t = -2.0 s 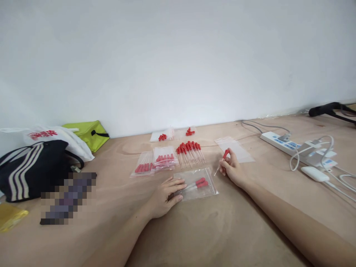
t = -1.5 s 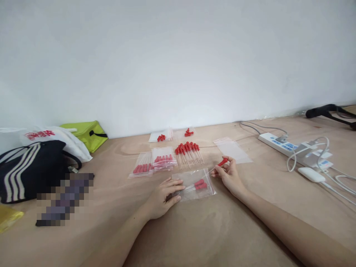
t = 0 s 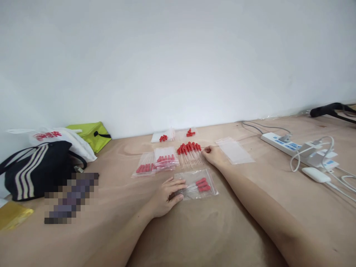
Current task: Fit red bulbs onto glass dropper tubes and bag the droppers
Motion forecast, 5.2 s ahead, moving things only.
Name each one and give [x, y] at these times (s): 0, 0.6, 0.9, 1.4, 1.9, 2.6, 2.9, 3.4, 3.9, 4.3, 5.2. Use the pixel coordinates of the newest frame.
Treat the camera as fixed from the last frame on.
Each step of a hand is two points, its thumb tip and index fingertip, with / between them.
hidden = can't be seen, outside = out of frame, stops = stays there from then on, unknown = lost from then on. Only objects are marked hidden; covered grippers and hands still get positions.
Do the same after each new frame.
glass dropper with red bulb: [204, 155] [209, 150] [223, 163] [220, 165] [214, 169] [195, 181] stops
glass dropper with red bulb: hidden hidden hidden hidden hidden hidden [201, 154] [201, 154] [221, 153] [224, 164] [210, 169]
right hand: [204, 152]/[204, 151] [211, 154]/[211, 147] [221, 163]/[231, 150] [220, 162]/[226, 158] [216, 165]/[219, 164] [209, 171]/[211, 167] [205, 153]/[206, 153] [202, 151]/[204, 147] [219, 151]/[224, 141] [222, 161]/[231, 157] [215, 166]/[216, 167]

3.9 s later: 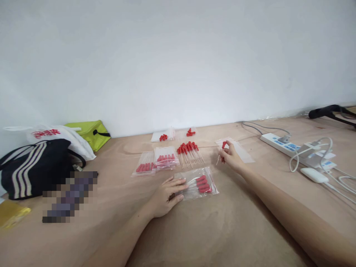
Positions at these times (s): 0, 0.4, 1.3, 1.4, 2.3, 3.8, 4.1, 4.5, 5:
clear zip bag: [196, 183] [196, 183] [196, 183] [196, 183] [196, 182] [213, 152] stops
clear zip bag: [239, 151] [239, 151] [239, 151] [239, 151] [239, 151] [232, 147] [232, 149] [200, 181] [193, 187]
glass dropper with red bulb: [221, 153] [224, 164] [210, 169] [208, 172] [193, 178] hidden hidden hidden hidden
left hand: [182, 196]/[190, 187] [182, 196]/[190, 187] [182, 196]/[190, 187] [182, 196]/[190, 187] [181, 195]/[190, 187] [180, 194]/[186, 184] [181, 195]/[186, 185] [180, 192]/[185, 179] [189, 202]/[193, 191]
right hand: [219, 151]/[224, 141] [223, 161]/[231, 157] [215, 166]/[216, 167] [212, 170]/[213, 171] [208, 165]/[210, 170] [231, 154]/[237, 154] [236, 149]/[239, 153] [190, 182]/[194, 188] [196, 178]/[199, 175]

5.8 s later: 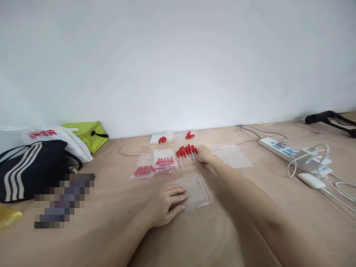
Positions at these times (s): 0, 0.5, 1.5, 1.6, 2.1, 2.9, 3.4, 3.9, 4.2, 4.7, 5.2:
glass dropper with red bulb: [199, 156] [221, 168] [202, 185] [202, 187] [196, 188] [198, 192] stops
glass dropper with red bulb: hidden hidden hidden hidden hidden [196, 154] [203, 156] [211, 173] [201, 180] [198, 188] [194, 190]
left hand: [184, 208]/[190, 198] [183, 206]/[191, 195] [183, 205]/[187, 185] [183, 205]/[187, 185] [180, 201]/[184, 187] [179, 202]/[187, 192] [179, 202]/[187, 192] [179, 201]/[186, 187] [180, 202]/[185, 183] [180, 203]/[186, 185] [181, 203]/[187, 186]
right hand: [198, 157]/[197, 154] [218, 166]/[227, 152] [209, 187]/[210, 184] [209, 190]/[210, 186] [205, 187]/[203, 189] [193, 153]/[194, 148] [203, 152]/[206, 142] [216, 164]/[218, 164] [208, 176]/[211, 174] [207, 191]/[208, 183] [206, 188]/[205, 187]

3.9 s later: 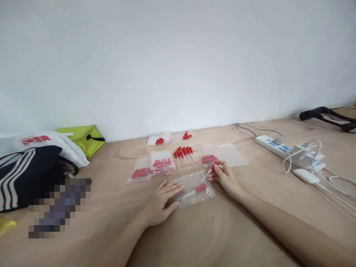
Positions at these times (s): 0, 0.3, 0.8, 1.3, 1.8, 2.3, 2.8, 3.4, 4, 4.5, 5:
glass dropper with red bulb: [209, 173] [199, 181] [196, 189] [192, 190] [193, 192] [193, 192] [193, 192] [193, 192] hidden hidden hidden
glass dropper with red bulb: hidden hidden hidden hidden hidden [194, 155] [222, 166] [204, 178] [194, 187] stops
right hand: [214, 164]/[215, 163] [206, 177]/[209, 174] [205, 191]/[207, 183] [204, 188]/[203, 187] [205, 161]/[204, 161] [192, 153]/[194, 149] [218, 164]/[226, 154] [209, 174]/[210, 174] [203, 183]/[204, 187] [198, 160]/[196, 157] [192, 158]/[191, 157]

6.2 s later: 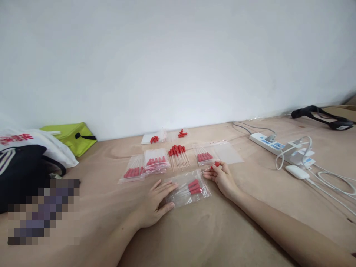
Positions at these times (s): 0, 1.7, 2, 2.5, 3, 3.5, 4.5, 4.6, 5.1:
clear zip bag: [188, 188] [184, 188] [186, 188] [188, 187] [188, 187] [188, 185] [191, 182] [198, 170] [203, 151]
glass dropper with red bulb: [210, 169] [185, 185] [185, 185] [185, 185] hidden hidden hidden hidden hidden
glass dropper with red bulb: hidden [189, 149] [216, 159] [213, 166] [210, 169] [196, 179] hidden hidden hidden
right hand: [211, 163]/[216, 164] [191, 154]/[189, 146] [212, 158]/[220, 146] [215, 162]/[218, 161] [213, 164]/[215, 164] [199, 177]/[203, 174] [199, 172]/[199, 177] [206, 162]/[204, 166] [214, 152]/[214, 156]

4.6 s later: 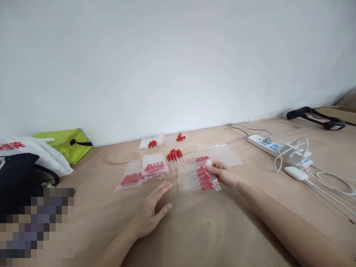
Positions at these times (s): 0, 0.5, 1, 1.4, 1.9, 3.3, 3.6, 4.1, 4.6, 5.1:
clear zip bag: [197, 178] [202, 156] stops
clear zip bag: [226, 155] [226, 155] [223, 154] [218, 157] [180, 194] [181, 195] [185, 193] stops
glass dropper with red bulb: hidden hidden hidden hidden hidden [185, 154] [218, 168] [216, 171] stops
left hand: [168, 204]/[173, 185] [170, 207]/[174, 188] [171, 208]/[175, 193] [170, 205]/[174, 190] [175, 207]/[178, 192] [174, 209]/[178, 195] [176, 206]/[183, 195] stops
right hand: [206, 166]/[204, 170] [213, 155]/[214, 159] [225, 155]/[232, 154] [223, 159]/[229, 151] [190, 217]/[194, 212] [183, 158]/[183, 152] [215, 165]/[224, 152] [213, 170]/[220, 157] stops

